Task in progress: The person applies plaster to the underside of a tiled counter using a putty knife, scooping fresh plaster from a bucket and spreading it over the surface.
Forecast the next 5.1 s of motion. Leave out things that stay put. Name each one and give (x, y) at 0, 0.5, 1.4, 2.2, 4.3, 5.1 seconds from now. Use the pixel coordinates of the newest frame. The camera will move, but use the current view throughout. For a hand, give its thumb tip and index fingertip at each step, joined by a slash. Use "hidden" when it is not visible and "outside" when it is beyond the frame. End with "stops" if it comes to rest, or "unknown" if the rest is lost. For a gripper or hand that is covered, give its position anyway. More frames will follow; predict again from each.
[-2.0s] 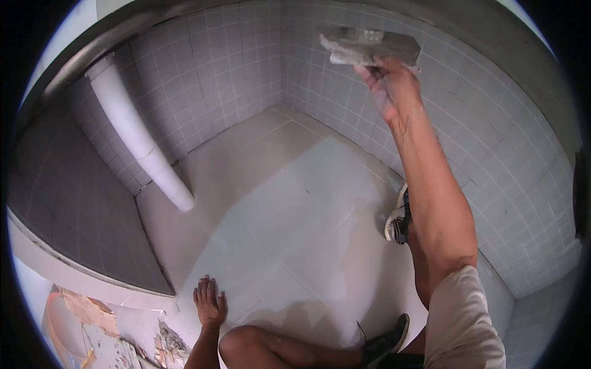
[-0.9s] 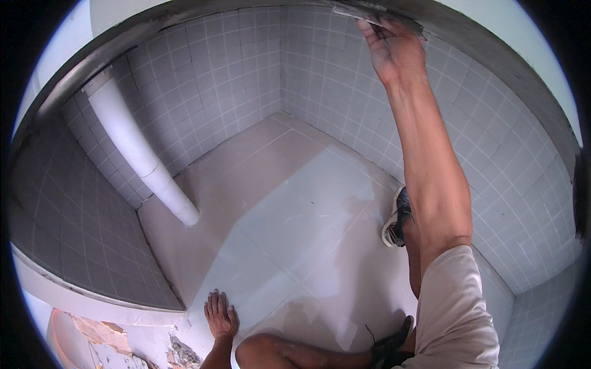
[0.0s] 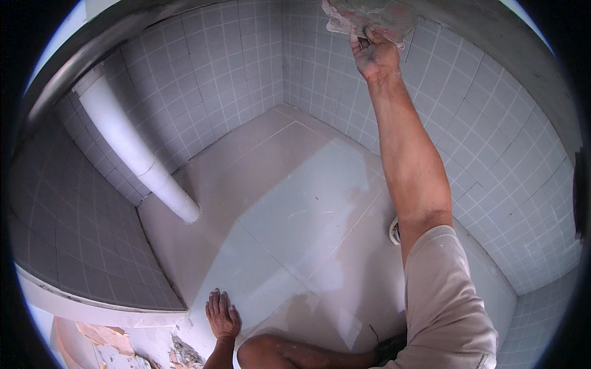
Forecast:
wide plaster-covered red scraper: (368, 17) (382, 15) (462, 21) (378, 66) (482, 55) (467, 53)
right hand: (367, 29)/(373, 22) (389, 27)/(395, 21) (477, 22)/(478, 16) (396, 87)/(395, 82) (468, 43)/(475, 40) (449, 44)/(459, 42)

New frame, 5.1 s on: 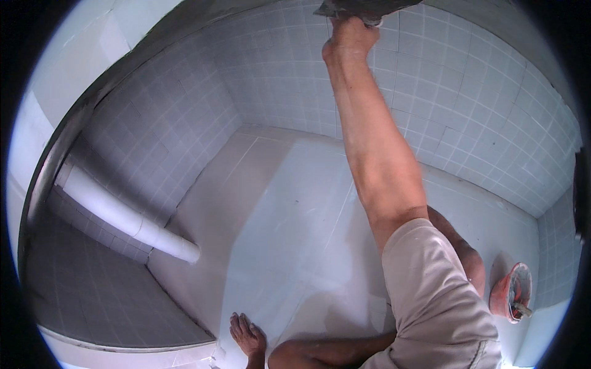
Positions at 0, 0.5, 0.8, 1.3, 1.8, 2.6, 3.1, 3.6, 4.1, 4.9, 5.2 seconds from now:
wide plaster-covered red scraper: (365, 6) (315, 1) (228, 20) (406, 14) (344, 7) (327, 6) (194, 48) (459, 78) (446, 17) (454, 28) (446, 26)
left hand: (253, 325)/(242, 316) (253, 327)/(241, 318) (254, 326)/(243, 317) (251, 327)/(240, 318) (252, 327)/(241, 318) (253, 328)/(242, 318) (253, 328)/(242, 319) (255, 325)/(242, 316) (263, 340)/(260, 333) (267, 344)/(267, 341) (267, 341)/(266, 338)
right hand: (342, 8)/(354, 1) (282, 1)/outside (196, 22)/(215, 9) (384, 15)/(400, 7) (275, 17)/(296, 10) (302, 13)/(317, 4) (163, 79)/(196, 44) (439, 94)/(443, 81) (429, 14)/(440, 6) (437, 17)/(449, 7) (394, 66)/(445, 23)

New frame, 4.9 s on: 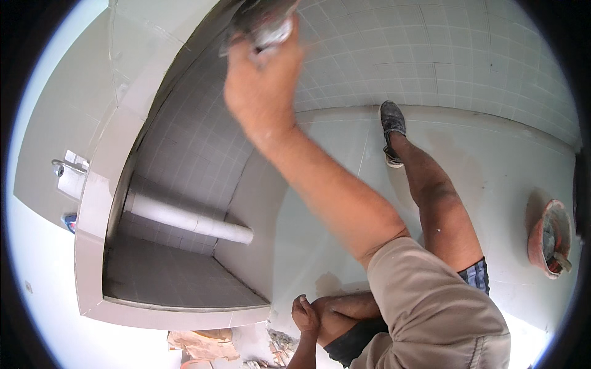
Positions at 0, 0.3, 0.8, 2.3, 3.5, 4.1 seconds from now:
wide plaster-covered red scraper: (263, 18) (198, 82) (274, 18) (152, 187) (396, 29) (294, 116)
left hand: (302, 298)/(305, 296) (302, 296)/(304, 294) (301, 297)/(305, 296) (309, 299)/(308, 297) (292, 299)/(297, 294) (302, 319)/(288, 323)
right hand: (237, 34)/(250, 7) (175, 140)/(185, 97) (266, 25)/(269, 11) (166, 225)/(167, 176) (512, 47)/(477, 9) (320, 127)/(322, 107)

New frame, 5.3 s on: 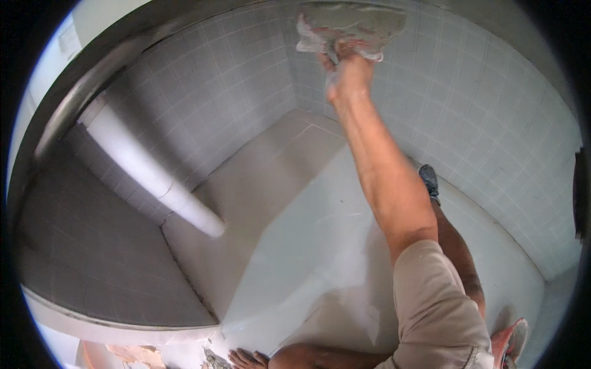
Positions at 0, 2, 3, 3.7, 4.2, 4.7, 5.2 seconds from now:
wide plaster-covered red scraper: (350, 28) (376, 40) (344, 19) hidden (468, 64) (503, 56) (248, 3)
left hand: (257, 350)/(235, 348) (240, 358)/(229, 349) (247, 349)/(231, 345) (233, 353)/(222, 346) (251, 346)/(231, 344) stops
right hand: (340, 43)/(354, 34) (327, 69)/(376, 38) (252, 105)/(347, 48) unknown

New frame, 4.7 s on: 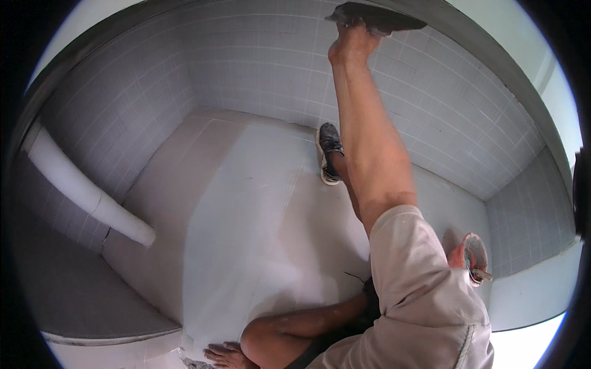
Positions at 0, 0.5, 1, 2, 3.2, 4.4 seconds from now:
wide plaster-covered red scraper: (377, 18) (169, 17) (292, 239) (351, 226) outside (314, 249)
red plaster bucket: (470, 259) (470, 259) (470, 259) (470, 259) (385, 207) (346, 195)
small wooden-handled trowel: (478, 274) (478, 274) (478, 274) (478, 274) (413, 224) (371, 190)
left hand: (223, 342)/(207, 348) (222, 341)/(208, 345) (216, 343)/(200, 349) (316, 263)/(321, 237) outside (300, 255)/(298, 238)
right hand: (359, 13)/(370, 8) (166, 7)/outside (295, 261)/(289, 246) (478, 267)/(472, 268) (415, 232)/(407, 237) (416, 315)/(420, 304)

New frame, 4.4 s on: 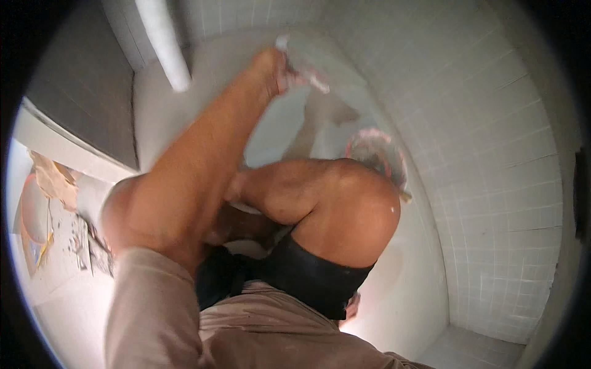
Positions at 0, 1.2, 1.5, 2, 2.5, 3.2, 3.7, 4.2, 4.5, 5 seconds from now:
wide plaster-covered red scraper: (303, 72) (259, 95) (250, 101) (245, 117) (250, 110) (247, 111) stops
small wooden-handled trowel: (404, 195) (404, 195) (370, 133) (353, 119) (375, 114) (356, 118) (355, 112) (335, 122) (338, 128) (328, 133)
left hand: (289, 54)/(299, 58) (226, 86)/(241, 92) (216, 90)/(233, 94) (218, 95)/(232, 103) (222, 92)/(238, 96) (222, 94)/(239, 97) (222, 94)/(237, 97) (223, 93)/(239, 97) (222, 93)/(239, 100) (226, 95)/(242, 103)
right hand: (340, 302)/(352, 294) (392, 148)/(404, 136) (381, 135)/(388, 133) (363, 132)/(365, 132) (379, 126)/(391, 125) (363, 130)/(368, 131) (359, 125)/(362, 126) (338, 128)/(344, 132) (340, 128)/(345, 136) (331, 132)/(338, 133)

